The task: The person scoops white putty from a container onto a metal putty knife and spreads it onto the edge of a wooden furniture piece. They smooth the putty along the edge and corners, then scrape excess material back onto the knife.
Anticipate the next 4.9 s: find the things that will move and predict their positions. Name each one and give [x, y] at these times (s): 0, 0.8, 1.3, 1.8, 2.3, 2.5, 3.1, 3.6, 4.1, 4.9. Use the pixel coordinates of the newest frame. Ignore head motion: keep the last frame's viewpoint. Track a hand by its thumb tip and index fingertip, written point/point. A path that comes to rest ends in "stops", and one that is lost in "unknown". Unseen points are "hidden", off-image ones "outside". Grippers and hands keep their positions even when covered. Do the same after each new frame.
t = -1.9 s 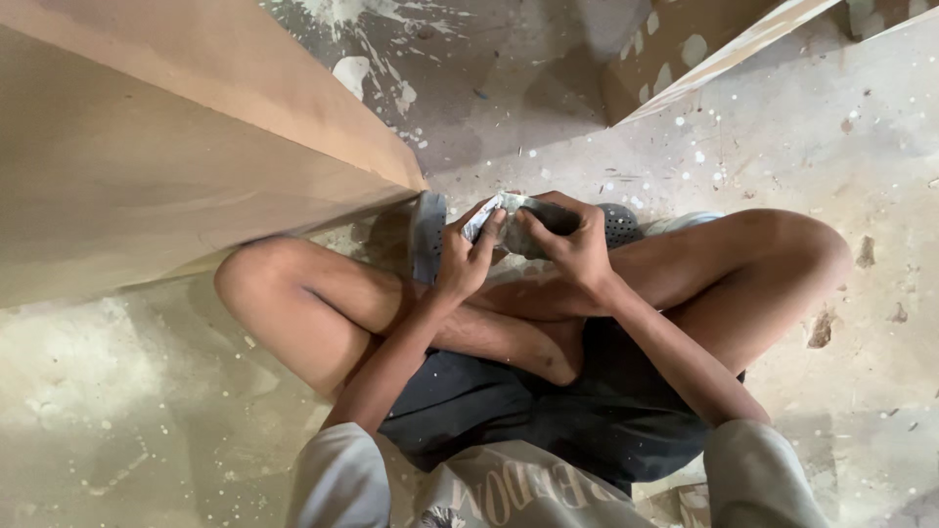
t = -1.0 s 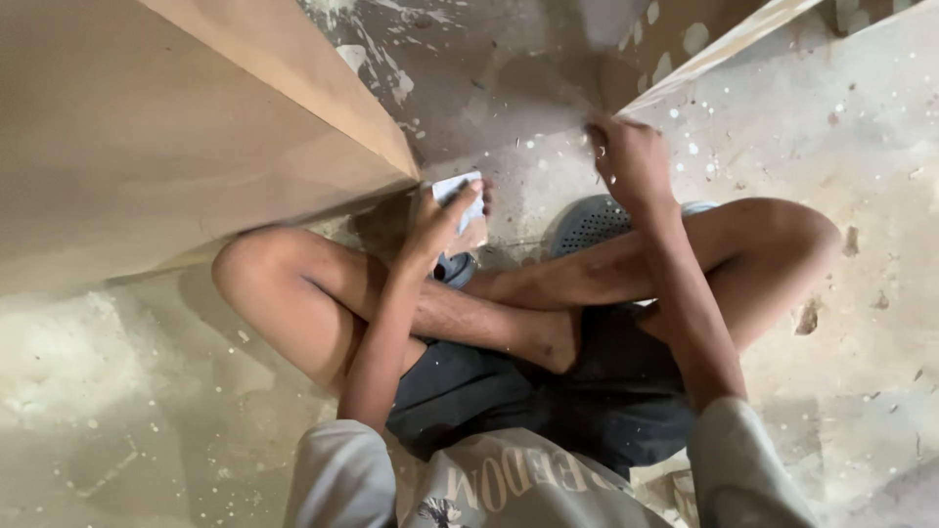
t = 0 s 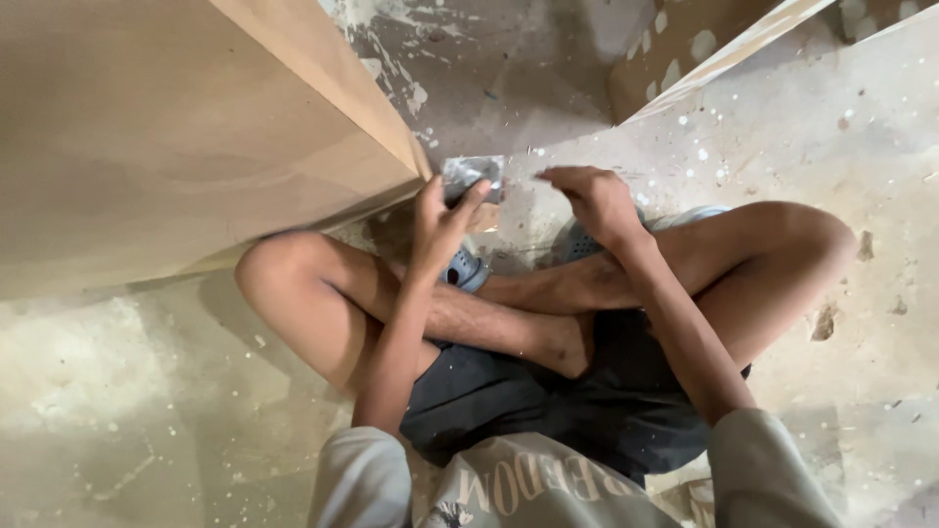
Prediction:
metal putty scraper with wooden grip: [472, 192] [485, 203] [488, 209] [501, 212] [522, 238] [507, 218] [535, 252] [485, 198] [501, 209] [529, 205]
plain dark steel scraper blade: [560, 179] [533, 228] [534, 230] [541, 230] [551, 234] [549, 226] [556, 229] [569, 203] [557, 209] [551, 230]
left hand: [483, 188]/[482, 185] [506, 198]/[500, 169] [507, 203]/[498, 168] [508, 200]/[520, 170] [515, 218]/[529, 185] [514, 207]/[519, 167] [529, 234]/[514, 256] [497, 199]/[459, 148] [511, 206]/[516, 182] [530, 217]/[536, 173]
right hand: [564, 185]/[546, 172] [529, 217]/[528, 213] [525, 219]/[523, 213] [532, 220]/[529, 213] [540, 233]/[532, 223] [539, 218]/[533, 204] [546, 239]/[526, 217] [567, 197]/[568, 194] [552, 199]/[555, 202] [543, 226]/[542, 218]

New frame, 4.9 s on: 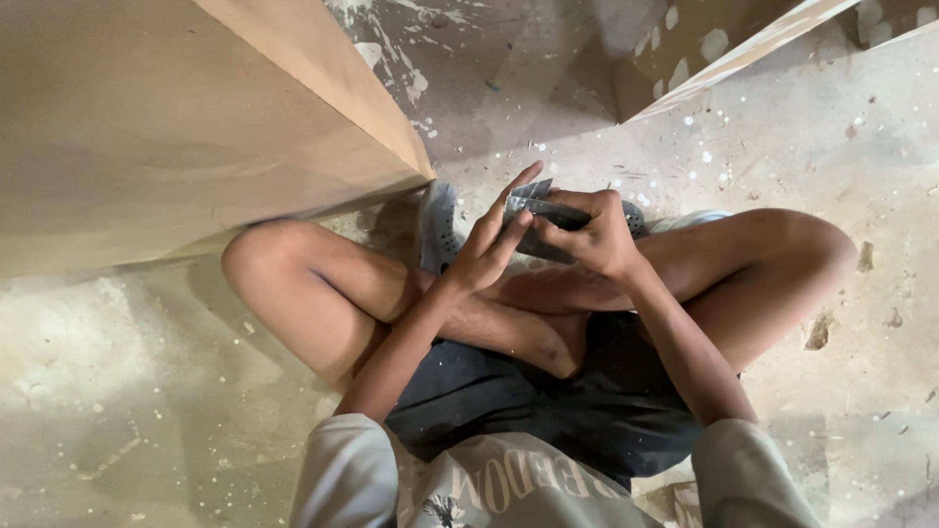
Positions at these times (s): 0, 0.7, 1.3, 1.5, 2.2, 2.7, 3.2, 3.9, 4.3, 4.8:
metal putty scraper with wooden grip: [528, 201] [531, 203] [536, 199] [526, 194] [505, 215] [492, 206] [491, 206] [491, 224] [485, 214] [492, 223]
plain dark steel scraper blade: [549, 227] [551, 229] [555, 225] [553, 227] [556, 221] [573, 199] [546, 219] [544, 224] [541, 224] [549, 226]
left hand: [528, 214]/[536, 169] [523, 218]/[538, 176] [522, 209]/[535, 164] [519, 208]/[535, 168] [508, 202]/[513, 154] [475, 190]/[485, 170] [502, 207]/[491, 173] [507, 211]/[505, 191] [502, 208]/[496, 179] [510, 212]/[509, 190]
right hand: [541, 223]/[541, 215] [544, 223]/[542, 221] [547, 220]/[549, 219] [542, 219]/[544, 219] [547, 213]/[548, 212] [576, 187]/[577, 195] [544, 206]/[543, 207] stops

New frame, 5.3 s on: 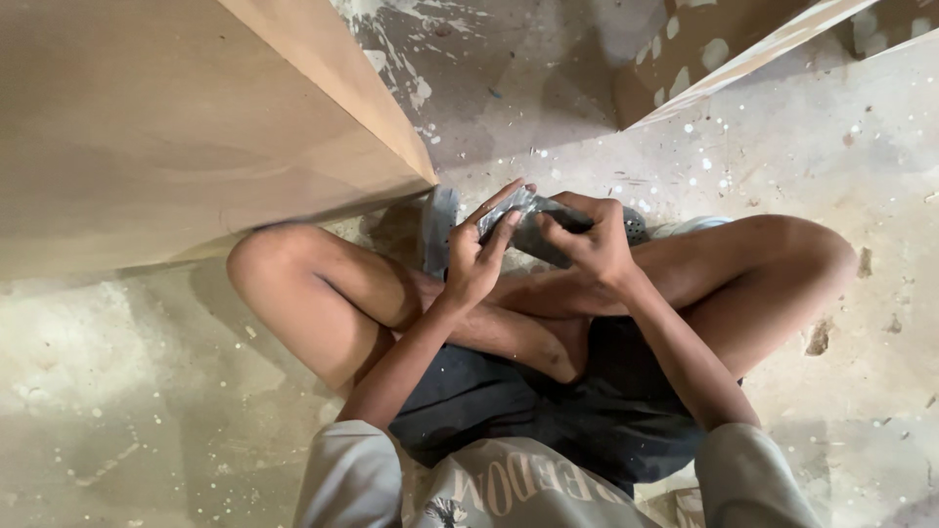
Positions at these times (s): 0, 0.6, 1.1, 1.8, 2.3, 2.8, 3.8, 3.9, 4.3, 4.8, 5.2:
metal putty scraper with wooden grip: [505, 217] [525, 226] [512, 232] [488, 228] [532, 241] [518, 230] [551, 220] [551, 221] [553, 223] [558, 229] [558, 229]
plain dark steel scraper blade: [550, 230] [549, 241] [588, 213] [539, 194] [531, 185] [496, 183] [492, 225] [493, 227] [496, 233] [502, 247] [502, 241]
left hand: [516, 216]/[518, 183] [520, 230]/[538, 189] [507, 221]/[525, 176] [514, 226]/[485, 209] [510, 212]/[526, 219] [482, 193]/[487, 172] [506, 211]/[503, 193] [512, 208]/[511, 210] [511, 216]/[510, 214] [518, 226]/[518, 210] [526, 233]/[527, 212]
right hand: [544, 219]/[542, 214] [546, 238]/[544, 240] [584, 200]/[588, 206] [563, 213]/[535, 192] [535, 241]/[528, 192] [517, 240]/[516, 222] [546, 220]/[550, 225] [548, 222]/[548, 228] [545, 221]/[557, 237] [549, 227]/[549, 228] [551, 231]/[554, 232]

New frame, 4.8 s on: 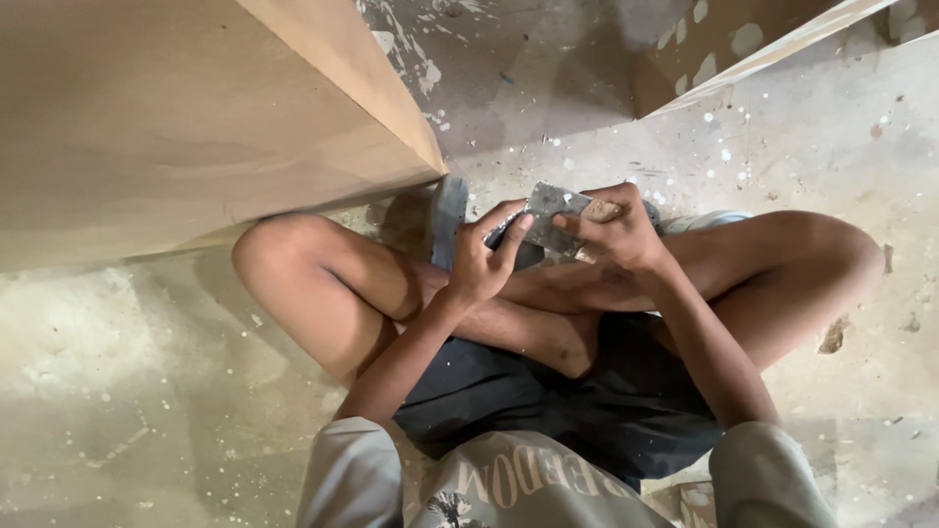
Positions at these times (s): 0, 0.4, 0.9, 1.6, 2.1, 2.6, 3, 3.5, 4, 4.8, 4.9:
metal putty scraper with wooden grip: [569, 221] [569, 221] [556, 237] [548, 242] [552, 243] [553, 239] [582, 220] [539, 247] [586, 190] [564, 210] [561, 212]
plain dark steel scraper blade: [512, 239] [512, 233] [527, 236] [534, 226] [536, 229] [538, 229] [512, 233] [524, 219] [532, 221] [506, 207] [506, 208]
left hand: [529, 218]/[529, 202] [537, 225]/[538, 203] [543, 230]/[559, 213] [547, 237]/[552, 212] [550, 235]/[556, 220] [550, 236]/[552, 214] [476, 195]/[544, 193] [482, 206]/[554, 204] [522, 203]/[528, 190] [525, 203]/[524, 195] [523, 207]/[522, 199]
right hand: [561, 219]/[560, 219] [562, 223]/[565, 224] [557, 243]/[563, 248] [552, 255]/[552, 245] [556, 257]/[554, 246] [562, 255]/[560, 245] [575, 220]/[605, 232] [545, 254]/[557, 248] [582, 190]/[582, 191] [560, 211]/[569, 227] [556, 209]/[566, 227]

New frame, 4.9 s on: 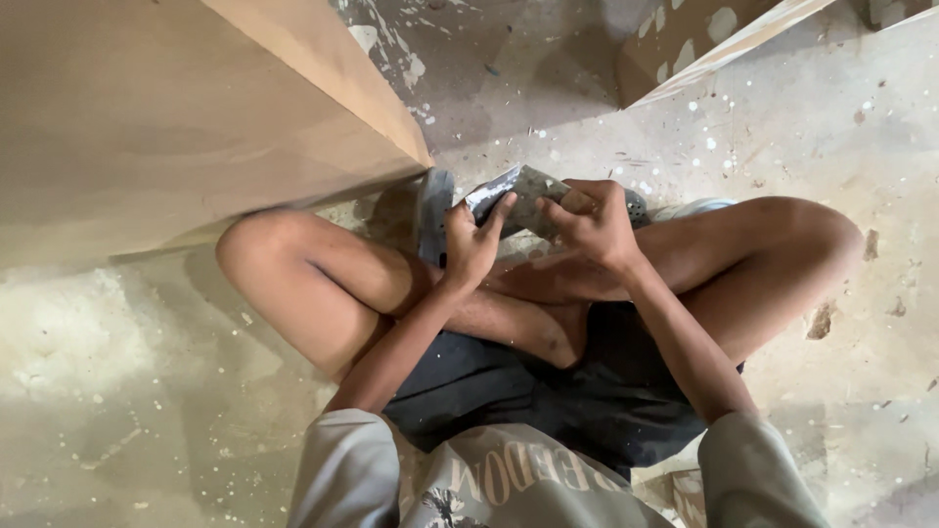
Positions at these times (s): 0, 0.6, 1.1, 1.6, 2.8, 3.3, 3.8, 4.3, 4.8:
metal putty scraper with wooden grip: [549, 204] [550, 217] [551, 219] [551, 218] [557, 229] [556, 231] [565, 212] [555, 216] [550, 233]
plain dark steel scraper blade: [494, 201] [522, 201] [526, 202] [530, 199] [528, 260] [528, 265] [510, 209] stops
left hand: [511, 200]/[510, 192] [520, 212]/[528, 190] [525, 218]/[534, 222] [530, 210]/[548, 191] [534, 233]/[541, 229] [536, 243]/[540, 240] [530, 208]/[541, 177] [529, 205]/[532, 166] [521, 216]/[538, 173]
right hand: [543, 201]/[554, 218] [544, 221]/[547, 222] [550, 226]/[543, 221] [550, 226]/[546, 212] [558, 242]/[550, 234] [563, 245]/[551, 235] [564, 217]/[569, 213] [551, 220]/[555, 216] [544, 234]/[541, 226]

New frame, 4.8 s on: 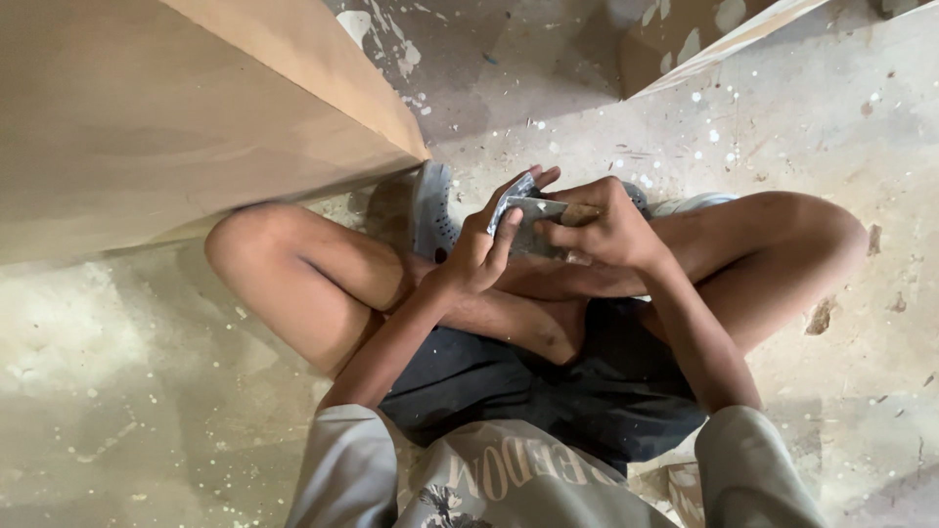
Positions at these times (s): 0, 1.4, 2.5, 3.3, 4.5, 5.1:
plain dark steel scraper blade: [514, 202] [521, 209] [513, 198] [536, 260] [526, 248] [517, 202]
left hand: [518, 210]/[536, 166] [525, 225]/[544, 181] [515, 207]/[534, 170] [543, 239]/[554, 217] [539, 225]/[561, 194] [502, 204]/[547, 179]
right hand: [543, 229]/[539, 220] [547, 244]/[543, 235] [538, 232]/[535, 220] [562, 254]/[548, 234] [552, 244]/[542, 226] [542, 236]/[541, 224]

